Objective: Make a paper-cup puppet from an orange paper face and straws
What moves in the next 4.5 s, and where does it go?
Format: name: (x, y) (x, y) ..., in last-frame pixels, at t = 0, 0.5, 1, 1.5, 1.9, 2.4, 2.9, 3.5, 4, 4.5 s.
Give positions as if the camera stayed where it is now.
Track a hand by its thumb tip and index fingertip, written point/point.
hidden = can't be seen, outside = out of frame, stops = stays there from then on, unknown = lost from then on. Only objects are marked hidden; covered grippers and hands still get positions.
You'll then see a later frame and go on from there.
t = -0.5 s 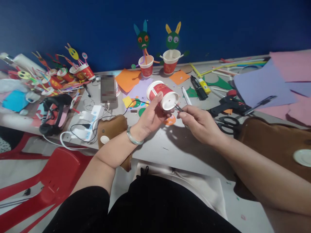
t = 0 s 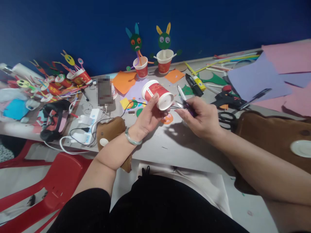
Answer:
red and white paper cup: (158, 96) (166, 101) (170, 113) (166, 110) stops
small black snips: (186, 106) (189, 106) (182, 112) (192, 101) (180, 107) (179, 109) (179, 108) (177, 110) stops
left hand: (155, 90)/(168, 100) (168, 97)/(172, 104) (173, 126)/(179, 98) (177, 115)/(166, 100) (175, 112)/(163, 94) (173, 111)/(163, 92) (173, 113)/(163, 94) (174, 114)/(164, 94) (174, 113)/(164, 96) (176, 116)/(165, 95)
right hand: (172, 110)/(179, 108) (183, 108)/(181, 106) (178, 111)/(176, 107) (180, 104)/(184, 103) (175, 111)/(177, 109) (174, 113)/(176, 113) (177, 111)/(178, 112) (175, 113)/(178, 116) (175, 113)/(178, 116) (176, 113)/(181, 117)

